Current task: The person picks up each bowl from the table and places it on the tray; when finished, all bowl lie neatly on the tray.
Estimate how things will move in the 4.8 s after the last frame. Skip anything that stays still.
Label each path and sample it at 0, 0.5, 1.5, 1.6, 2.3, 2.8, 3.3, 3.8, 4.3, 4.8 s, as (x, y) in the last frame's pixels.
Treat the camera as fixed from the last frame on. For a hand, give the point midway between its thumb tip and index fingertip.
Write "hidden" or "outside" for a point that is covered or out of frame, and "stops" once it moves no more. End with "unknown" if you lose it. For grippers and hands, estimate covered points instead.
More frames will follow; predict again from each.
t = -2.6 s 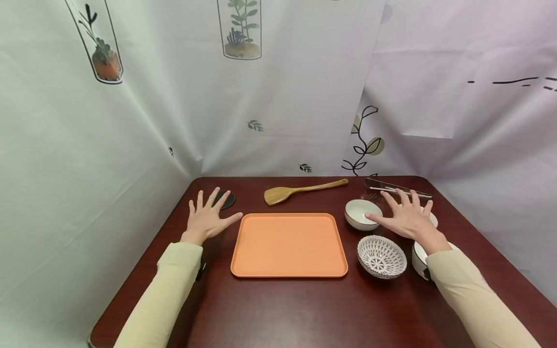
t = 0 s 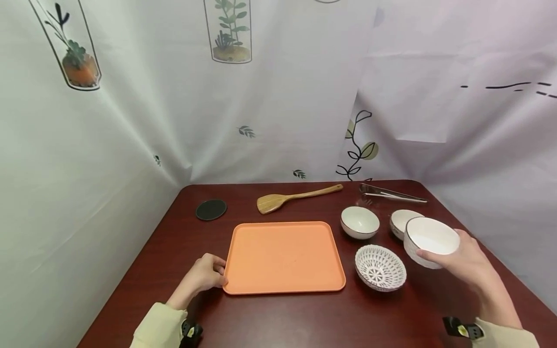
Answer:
deep white bowl with dark rim: (431, 242) (412, 234) (369, 224) (365, 225) (346, 227) (329, 229) (311, 229) (288, 233) (271, 235) (259, 234)
right hand: (432, 245) (414, 237) (374, 226) (368, 226) (347, 226) (330, 229) (312, 228) (289, 233) (270, 236) (259, 232)

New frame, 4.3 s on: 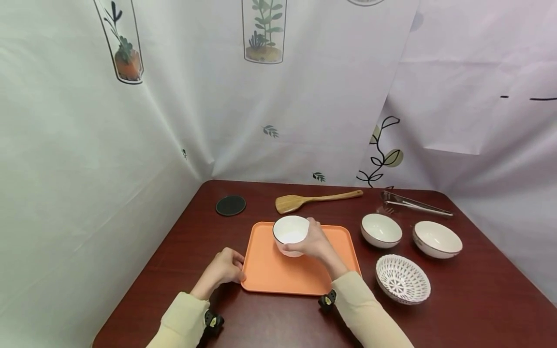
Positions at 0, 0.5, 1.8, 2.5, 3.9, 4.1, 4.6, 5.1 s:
deep white bowl with dark rim: (292, 235) (280, 233) (276, 228) stops
right hand: (291, 236) (279, 232) (287, 216) (315, 223) (381, 235) (390, 237) (411, 239) (439, 239)

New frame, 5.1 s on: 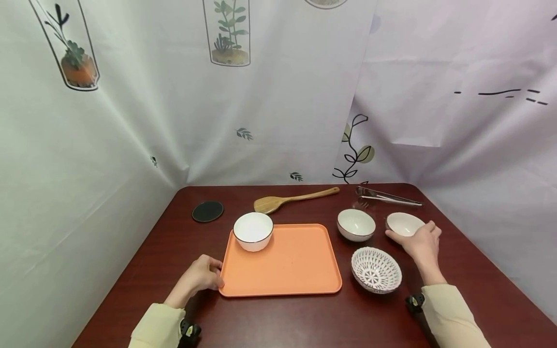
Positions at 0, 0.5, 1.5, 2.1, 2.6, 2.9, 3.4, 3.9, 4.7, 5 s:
cream bowl with dark rim: (406, 228) (406, 229) (402, 229) (395, 226) (385, 225) (375, 225) (359, 227) (346, 230) (325, 233) (318, 234)
right hand: (411, 229) (412, 232) (407, 232) (399, 229) (386, 228) (377, 227) (360, 230) (343, 230) (327, 234) (319, 236)

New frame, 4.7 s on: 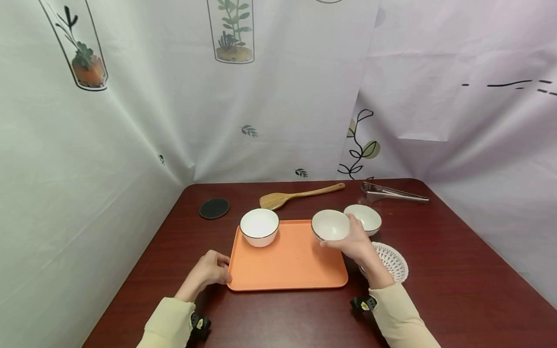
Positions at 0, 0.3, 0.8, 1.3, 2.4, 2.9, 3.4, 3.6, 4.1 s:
cream bowl with dark rim: (331, 228) (324, 230) (316, 231) (311, 228) stops
right hand: (332, 230) (325, 232) (316, 233) (312, 230) (318, 226) (323, 231) (334, 236) (338, 240) (354, 245)

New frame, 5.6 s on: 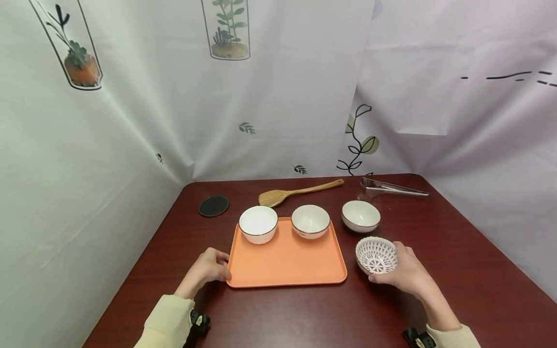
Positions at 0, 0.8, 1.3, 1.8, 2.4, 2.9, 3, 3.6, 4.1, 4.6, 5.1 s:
black and white patterned bowl: (379, 257) (369, 252) (361, 248) (349, 249) (334, 251) (322, 253) (319, 253) (307, 253) (295, 255) (281, 257) (264, 257)
right hand: (381, 263) (371, 259) (362, 255) (349, 254) (333, 257) (323, 257) (322, 257) (308, 255) (296, 258) (282, 260) (265, 260)

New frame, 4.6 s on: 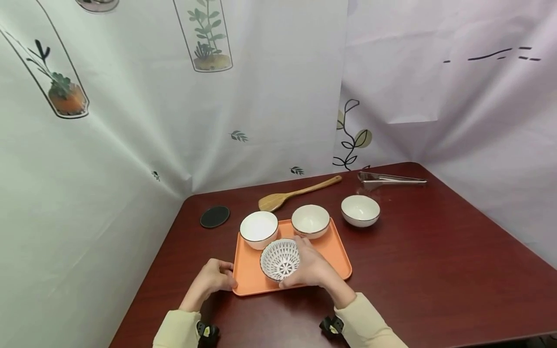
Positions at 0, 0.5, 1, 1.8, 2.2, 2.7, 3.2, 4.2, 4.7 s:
black and white patterned bowl: (282, 260) (265, 262) (258, 266) stops
right hand: (283, 263) (265, 265) (258, 265) (276, 253) (293, 250) (317, 239) (344, 224) (362, 214) (364, 212)

